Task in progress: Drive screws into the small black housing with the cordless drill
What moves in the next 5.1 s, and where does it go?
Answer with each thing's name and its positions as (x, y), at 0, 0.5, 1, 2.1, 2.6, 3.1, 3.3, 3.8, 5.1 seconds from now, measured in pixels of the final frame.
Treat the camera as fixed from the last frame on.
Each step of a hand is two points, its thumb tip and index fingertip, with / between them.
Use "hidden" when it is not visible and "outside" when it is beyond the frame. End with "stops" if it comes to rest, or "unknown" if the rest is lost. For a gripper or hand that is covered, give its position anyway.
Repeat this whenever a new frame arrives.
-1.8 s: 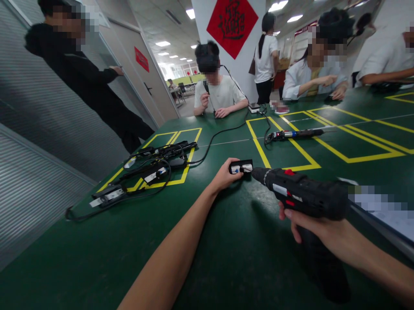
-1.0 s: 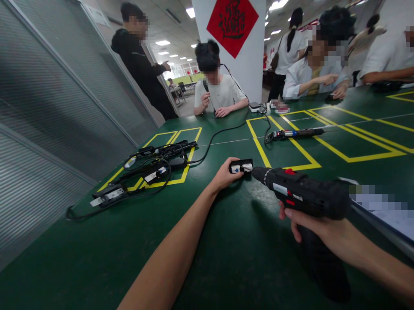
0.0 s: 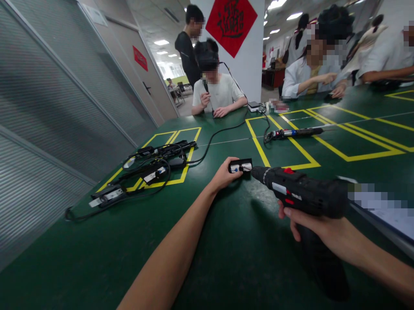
right hand: (286, 208)/(282, 218) (286, 207)/(283, 220) (286, 207)/(285, 219) (285, 208)/(284, 222) (285, 208)/(285, 225) (286, 210)/(291, 232) (284, 209)/(285, 225) (284, 208)/(283, 224) (285, 209)/(282, 223)

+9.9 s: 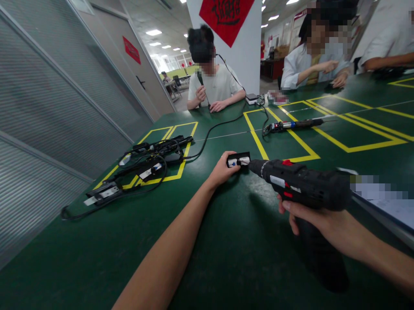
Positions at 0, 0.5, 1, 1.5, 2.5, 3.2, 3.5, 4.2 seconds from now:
right hand: (284, 201)/(281, 213) (284, 203)/(282, 215) (283, 202)/(282, 216) (285, 202)/(282, 216) (285, 202)/(283, 215) (286, 201)/(278, 207) stops

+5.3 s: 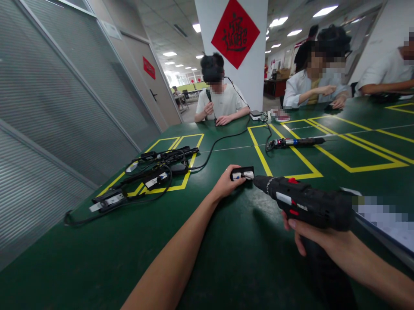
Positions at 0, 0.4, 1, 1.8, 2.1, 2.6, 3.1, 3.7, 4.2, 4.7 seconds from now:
right hand: (291, 217)/(287, 229) (292, 219)/(286, 229) (290, 221)/(286, 233) (290, 221)/(287, 235) (288, 221)/(284, 230) (290, 220)/(290, 239) (288, 220)/(288, 236) (289, 220)/(283, 229) (289, 220)/(283, 230) (289, 219)/(293, 241)

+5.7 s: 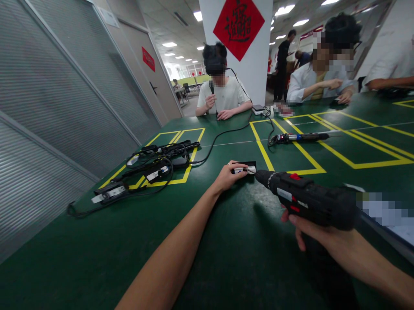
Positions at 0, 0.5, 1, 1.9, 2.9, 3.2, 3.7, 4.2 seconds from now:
right hand: (292, 215)/(294, 237) (292, 216)/(292, 227) (291, 216)/(288, 224) (291, 217)/(288, 222) (293, 216)/(303, 246) (292, 215)/(298, 240) (291, 216)/(309, 250) (292, 216)/(303, 246)

